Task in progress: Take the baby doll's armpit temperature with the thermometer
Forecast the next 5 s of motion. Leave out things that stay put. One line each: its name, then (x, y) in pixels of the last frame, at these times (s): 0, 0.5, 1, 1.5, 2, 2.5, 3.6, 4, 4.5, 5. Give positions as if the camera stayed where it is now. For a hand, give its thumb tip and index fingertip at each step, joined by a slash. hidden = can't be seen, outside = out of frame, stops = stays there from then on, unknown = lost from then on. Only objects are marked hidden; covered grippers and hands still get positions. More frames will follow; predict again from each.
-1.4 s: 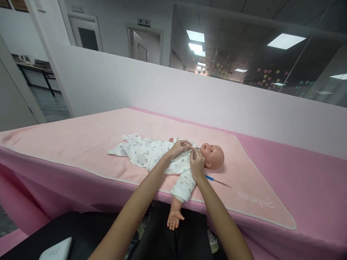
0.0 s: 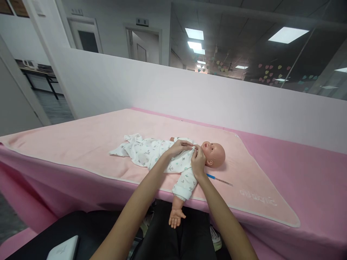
left hand: (193, 149)/(194, 146) (193, 148)/(193, 146) (193, 148)/(194, 147) (194, 148)/(194, 148) (193, 148)/(194, 148) (193, 148)/(194, 148) (193, 148)/(195, 147) (186, 146)/(187, 146) (180, 150)/(183, 147) (179, 149)/(182, 147)
right hand: (196, 150)/(193, 146) (195, 151)/(190, 148) (195, 151)/(192, 147) (196, 150)/(192, 148) (196, 150)/(194, 148) (192, 151)/(192, 147) (194, 151)/(194, 146) (190, 153)/(186, 151) (185, 152)/(183, 151) (186, 152)/(184, 152)

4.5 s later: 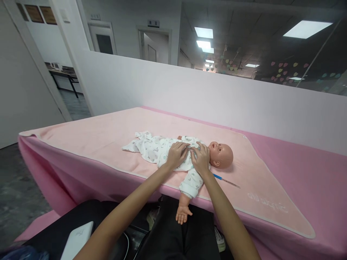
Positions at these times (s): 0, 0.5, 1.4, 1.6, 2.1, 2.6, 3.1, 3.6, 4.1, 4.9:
left hand: (187, 148)/(190, 146) (186, 147)/(190, 146) (187, 152)/(190, 152) (188, 152)/(189, 152) (187, 151)/(189, 147) (186, 152)/(189, 152) (188, 153)/(190, 152) (187, 153)/(188, 152) (187, 153)/(189, 151) (173, 147)/(175, 146)
right hand: (192, 151)/(190, 149) (193, 151)/(191, 151) (194, 150)/(191, 152) (194, 150)/(191, 152) (193, 150)/(191, 151) (193, 150)/(191, 151) (194, 150)/(191, 150) (200, 151)/(194, 147) (202, 152)/(196, 146) (197, 154)/(191, 155)

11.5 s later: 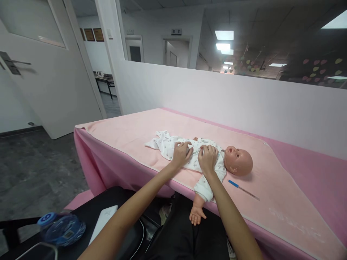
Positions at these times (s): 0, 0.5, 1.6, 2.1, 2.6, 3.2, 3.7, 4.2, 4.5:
thermometer in clear case with blue cap: (243, 190) (243, 190) (243, 190) (243, 190) (243, 190) (256, 191) (259, 193) (270, 167) (261, 174)
left hand: (192, 148)/(191, 145) (186, 145)/(187, 142) (181, 145)/(185, 142) (195, 153)/(196, 156) stops
right hand: (203, 149)/(200, 149) (203, 149)/(200, 149) (203, 150)/(200, 149) (207, 154)/(204, 153) (252, 199)/(251, 193) (264, 192)/(263, 196) (252, 191)/(253, 199) (265, 156)/(252, 161) (256, 161)/(244, 174)

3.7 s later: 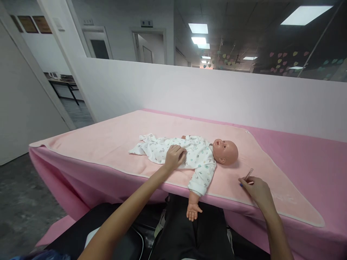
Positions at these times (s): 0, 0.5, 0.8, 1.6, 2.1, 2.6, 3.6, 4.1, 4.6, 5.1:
thermometer in clear case with blue cap: (246, 178) (251, 154) (245, 161) (269, 161) (280, 172) (234, 182) (232, 180) stops
left hand: (184, 152)/(186, 154) (184, 152)/(186, 154) (184, 152)/(186, 154) (184, 152)/(186, 154) (184, 152)/(186, 154) (189, 147)/(191, 148) (206, 151)/(207, 149) (204, 148)/(205, 147) stops
right hand: (240, 177)/(242, 184) (246, 145)/(236, 151) (240, 150)/(232, 164) (260, 146)/(260, 156) (261, 155)/(248, 170) (228, 180)/(225, 177) (207, 150)/(201, 145) (206, 151)/(201, 143) stops

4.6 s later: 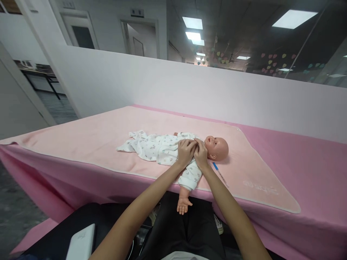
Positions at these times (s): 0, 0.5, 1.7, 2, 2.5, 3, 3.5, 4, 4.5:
left hand: (195, 144)/(197, 143) (195, 143)/(196, 143) (183, 144)/(185, 145) (184, 144)/(186, 144) (184, 145)/(186, 142) (186, 145)/(187, 145) stops
right hand: (198, 146)/(193, 140) (199, 145)/(195, 139) (198, 145)/(194, 142) (192, 146)/(190, 145) stops

